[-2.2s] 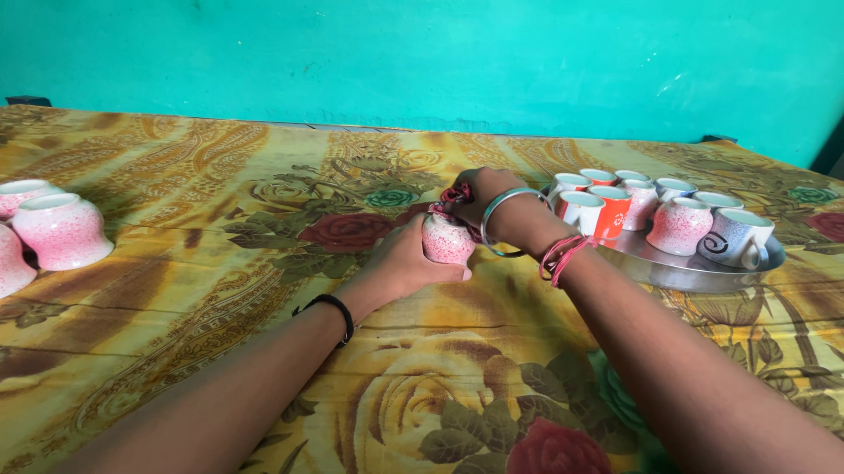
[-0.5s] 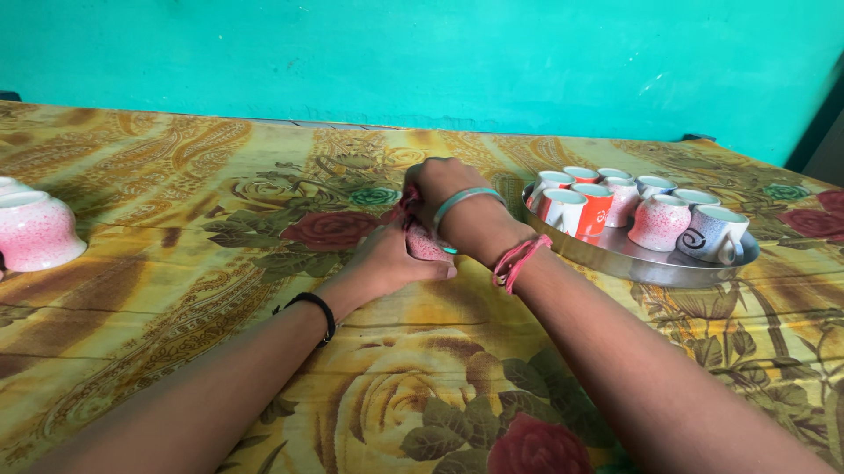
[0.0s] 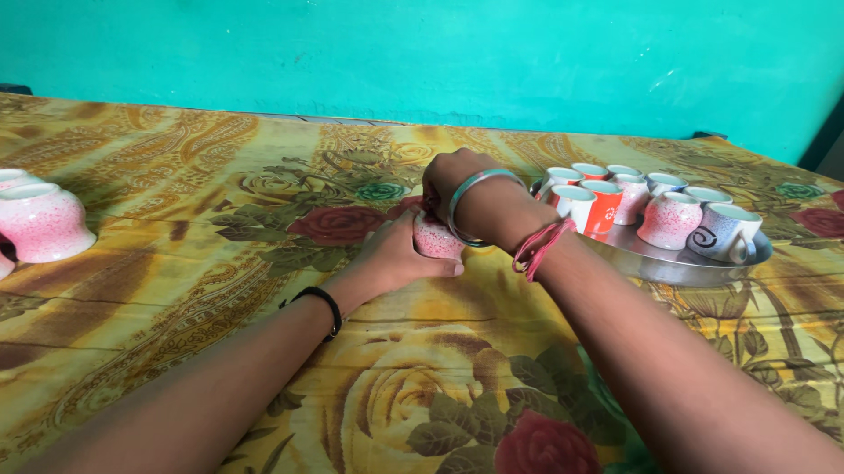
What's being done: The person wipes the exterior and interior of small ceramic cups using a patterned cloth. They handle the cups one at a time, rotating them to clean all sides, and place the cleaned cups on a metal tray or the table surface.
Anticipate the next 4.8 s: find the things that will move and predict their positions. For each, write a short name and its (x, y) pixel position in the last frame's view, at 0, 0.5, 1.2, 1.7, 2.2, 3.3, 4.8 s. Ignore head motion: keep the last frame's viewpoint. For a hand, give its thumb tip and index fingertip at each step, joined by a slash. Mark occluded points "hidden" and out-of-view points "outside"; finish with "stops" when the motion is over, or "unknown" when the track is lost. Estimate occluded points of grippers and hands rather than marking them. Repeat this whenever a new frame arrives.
red patterned cloth: (429, 204) (436, 195) (422, 196) (434, 196) (445, 195) (449, 194) (436, 200)
right hand: (439, 209)/(437, 205) (440, 215)/(441, 202) (425, 209)/(425, 198) (440, 212)/(438, 202) (449, 203)/(446, 199) (452, 201)/(475, 190) (441, 197)/(440, 189)

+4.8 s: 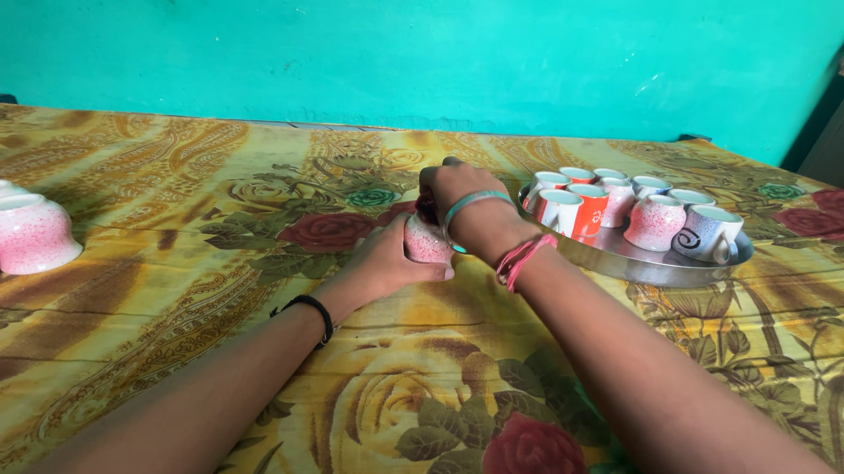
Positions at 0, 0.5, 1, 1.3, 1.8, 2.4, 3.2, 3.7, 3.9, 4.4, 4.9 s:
red patterned cloth: (426, 205) (422, 208) (443, 210) (434, 201) (437, 209) (430, 211) (426, 212) (413, 213) (418, 216) (420, 213) (415, 207)
right hand: (431, 203)/(429, 194) (428, 209)/(427, 198) (449, 221)/(441, 200) (443, 201)/(436, 188) (447, 221)/(433, 203) (438, 221)/(431, 201) (433, 223)/(427, 204) (418, 221)/(411, 202) (425, 223)/(419, 205) (430, 222)/(426, 199) (422, 210)/(427, 199)

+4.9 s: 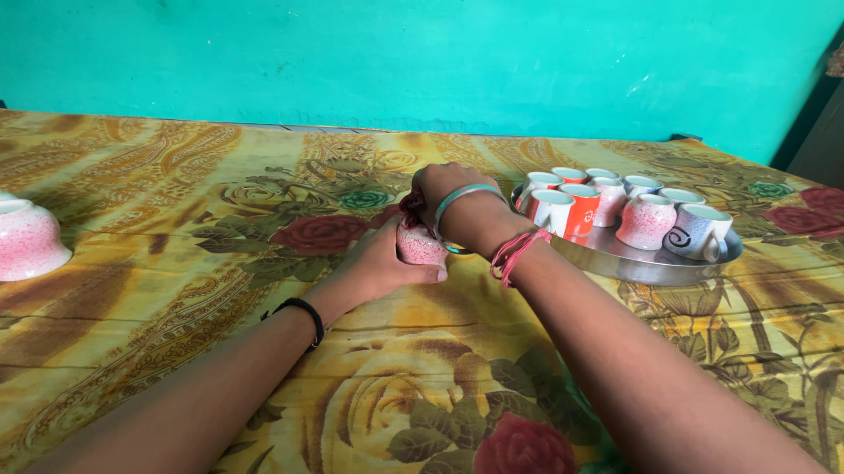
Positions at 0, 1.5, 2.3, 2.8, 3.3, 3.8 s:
pink speckled ceramic cup: (421, 244) (430, 240) (431, 239) (429, 240) (428, 238) (410, 197)
red patterned cloth: (411, 207) (434, 207) (437, 202) (439, 208) (438, 203) (408, 157)
left hand: (442, 279)/(412, 222) (447, 279)/(419, 224) (448, 279)/(420, 223) (448, 279)/(420, 222) (445, 278)/(414, 221) (445, 204)/(436, 192)
right hand: (419, 210)/(423, 198) (442, 219)/(441, 202) (442, 209)/(442, 196) (447, 222)/(441, 202) (443, 213)/(440, 195) (413, 169)/(399, 146)

